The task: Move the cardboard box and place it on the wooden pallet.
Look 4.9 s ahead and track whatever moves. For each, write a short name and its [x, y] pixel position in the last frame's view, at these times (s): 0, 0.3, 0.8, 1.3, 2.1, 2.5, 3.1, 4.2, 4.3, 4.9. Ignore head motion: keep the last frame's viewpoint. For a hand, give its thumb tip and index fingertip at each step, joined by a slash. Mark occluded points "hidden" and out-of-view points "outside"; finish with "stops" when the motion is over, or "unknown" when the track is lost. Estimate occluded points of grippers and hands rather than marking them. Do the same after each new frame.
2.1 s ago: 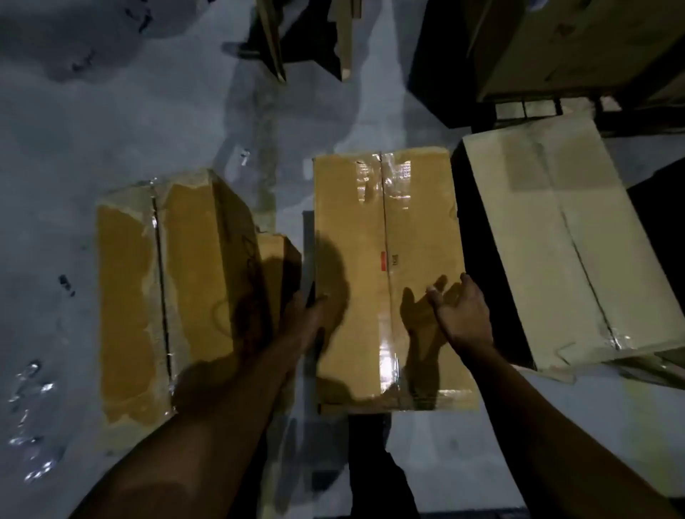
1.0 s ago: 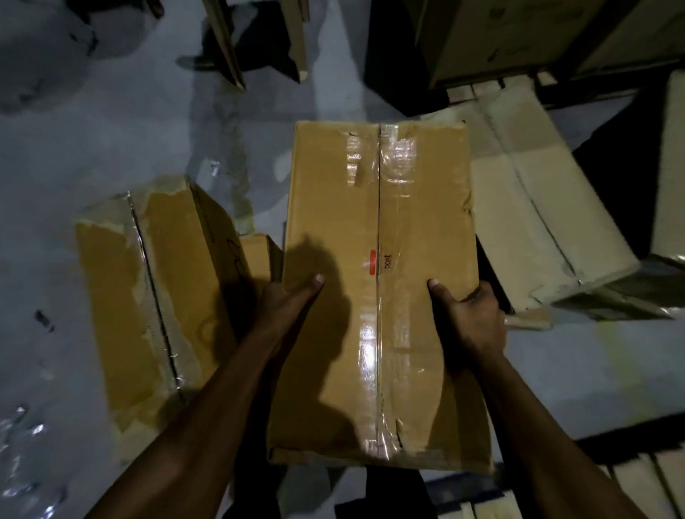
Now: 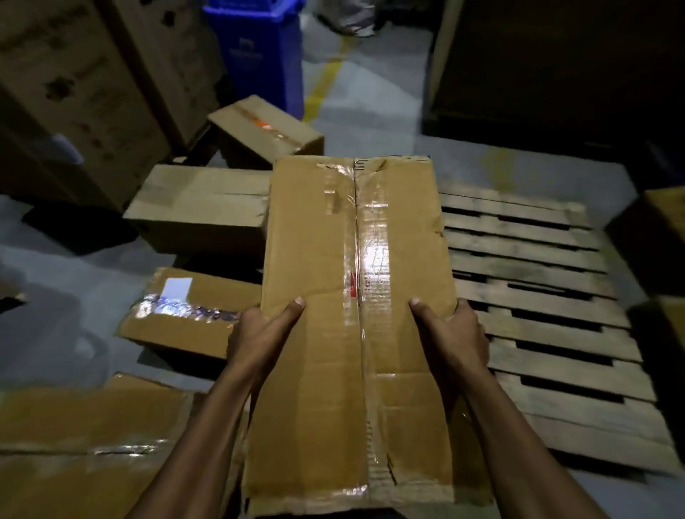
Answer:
cardboard box with clear tape and small red mark: [360, 321] [428, 337] [525, 350] [567, 314] [565, 267] [573, 251] [559, 249] [506, 262] [506, 257] [520, 228]
left hand: [302, 297]/[290, 314] [463, 348]/[436, 356] outside/[635, 366] outside outside outside [676, 133]/[647, 146] [555, 209]/[542, 211] [555, 208]/[542, 210] [575, 251]/[552, 237]
right hand: [413, 297]/[442, 302] [596, 366]/[611, 374] outside outside outside outside outside [604, 216]/[609, 219] [605, 215]/[611, 218] [619, 256]/[629, 244]

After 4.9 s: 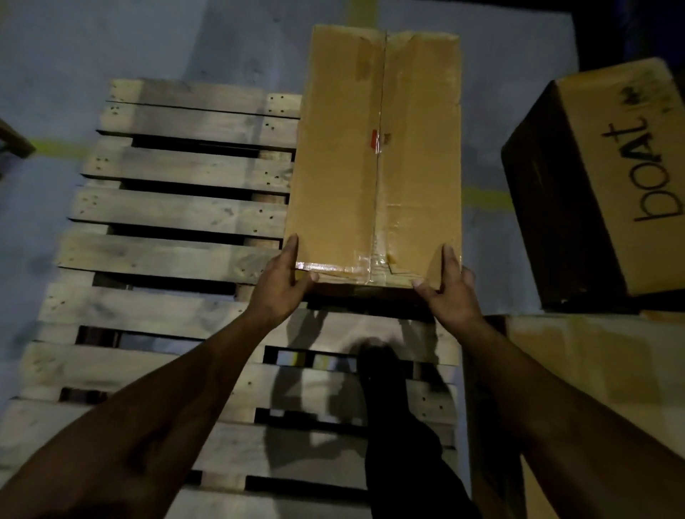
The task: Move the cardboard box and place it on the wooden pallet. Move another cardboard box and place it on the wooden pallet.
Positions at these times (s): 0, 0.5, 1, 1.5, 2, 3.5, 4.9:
cardboard box with clear tape and small red mark: [379, 158] [378, 156] [379, 168] [380, 169] [370, 205] stops
left hand: [318, 273]/[290, 234] [318, 282]/[289, 233] [314, 299]/[285, 248] [310, 299]/[285, 253] [192, 486]/[194, 453] unknown
right hand: [415, 279]/[452, 243] [416, 289]/[451, 243] [414, 307]/[450, 260] [417, 311]/[449, 265] [350, 476]/[367, 419] unknown

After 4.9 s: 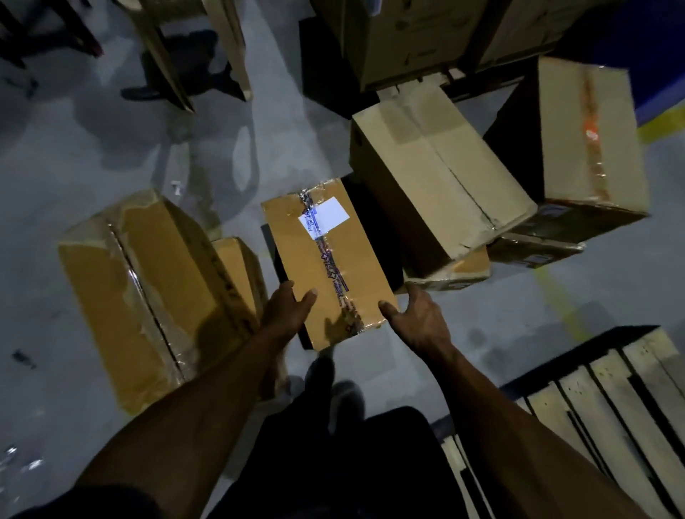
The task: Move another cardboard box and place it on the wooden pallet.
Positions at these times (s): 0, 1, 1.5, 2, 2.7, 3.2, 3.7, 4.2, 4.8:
cardboard box with white label and blue printed tape: [329, 265] [317, 263] [319, 264] [334, 288] [342, 270] [416, 343] outside outside outside
right hand: [381, 301]/[409, 285] [356, 259]/[373, 245] [353, 257]/[370, 249] [362, 256]/[383, 252] [372, 262]/[399, 264] [496, 449]/[517, 447] outside unknown

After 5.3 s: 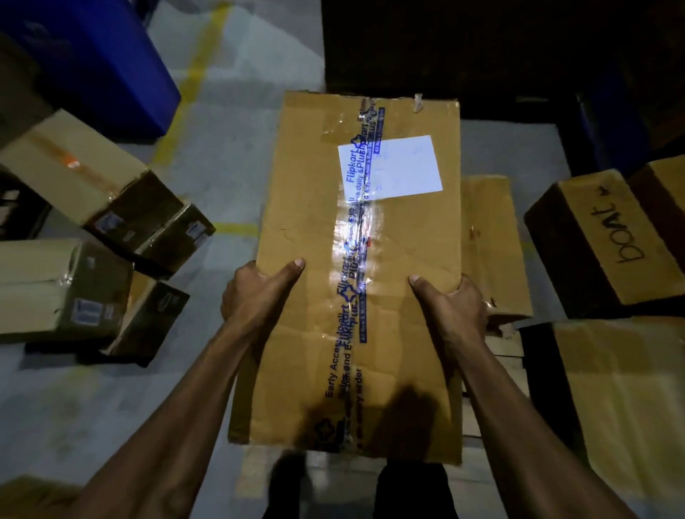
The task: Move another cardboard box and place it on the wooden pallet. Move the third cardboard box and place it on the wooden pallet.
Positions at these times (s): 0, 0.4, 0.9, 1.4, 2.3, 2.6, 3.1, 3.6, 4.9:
cardboard box with white label and blue printed tape: [359, 270] [376, 255] [384, 246] [388, 234] [388, 241] [387, 245] [388, 243] [388, 242] [394, 252]
left hand: [299, 252]/[283, 269] [346, 244]/[327, 261] [358, 244]/[346, 252] [363, 240]/[355, 241] [360, 296]/[349, 290] [358, 297]/[349, 290] [358, 294]/[349, 288] [357, 292]/[346, 289] outside
right hand: [414, 270]/[440, 273] [414, 247]/[431, 254] [414, 247]/[428, 251] [414, 246]/[435, 238] [414, 303]/[428, 280] [423, 316]/[430, 290] [426, 311]/[430, 290] [430, 316]/[430, 290] outside

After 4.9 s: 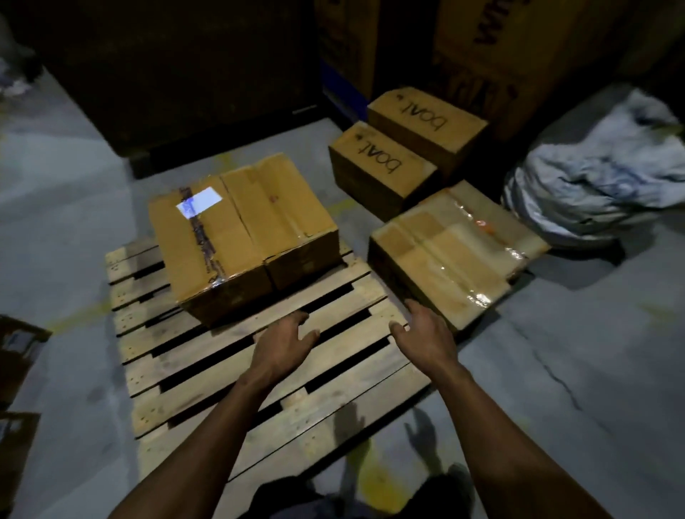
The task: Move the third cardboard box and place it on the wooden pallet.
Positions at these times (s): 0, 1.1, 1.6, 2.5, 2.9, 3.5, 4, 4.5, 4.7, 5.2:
worn cardboard box with yellowish tape: [433, 270] [433, 270] [433, 270] [433, 270] [420, 272] [418, 276] [437, 271] [462, 261] [478, 277] [527, 353]
left hand: [318, 327]/[306, 311] [505, 218]/[482, 222] [496, 199]/[474, 215] [432, 281]/[423, 294] [419, 281]/[414, 294] [418, 277]/[410, 285] [427, 257]/[416, 275] [457, 238]/[451, 262] [490, 259]/[477, 288] [598, 371]/[571, 421]
right hand: [392, 320]/[408, 299] [568, 209]/[567, 199] [536, 183]/[530, 179] [467, 254]/[469, 249] [455, 259]/[463, 248] [450, 262]/[456, 255] [464, 232]/[471, 230] [511, 212]/[516, 212] [544, 224]/[544, 221] [631, 288]/[607, 267]

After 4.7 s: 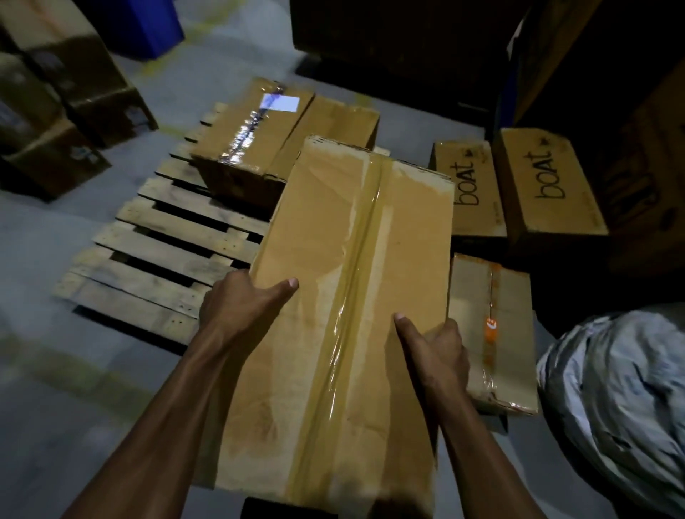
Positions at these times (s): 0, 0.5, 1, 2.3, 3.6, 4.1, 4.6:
worn cardboard box with yellowish tape: [345, 319] [195, 433] outside outside [167, 67] [163, 56] [162, 64]
left hand: [294, 277]/[267, 292] [86, 384]/[63, 406] outside outside [141, 48]/[138, 60] [137, 35]/[132, 49] [137, 43]/[132, 56]
right hand: [403, 312]/[432, 323] [275, 402]/[343, 387] [21, 295]/[124, 291] outside/[53, 68] [189, 59]/[212, 71] [183, 47]/[204, 61] [182, 58]/[203, 70]

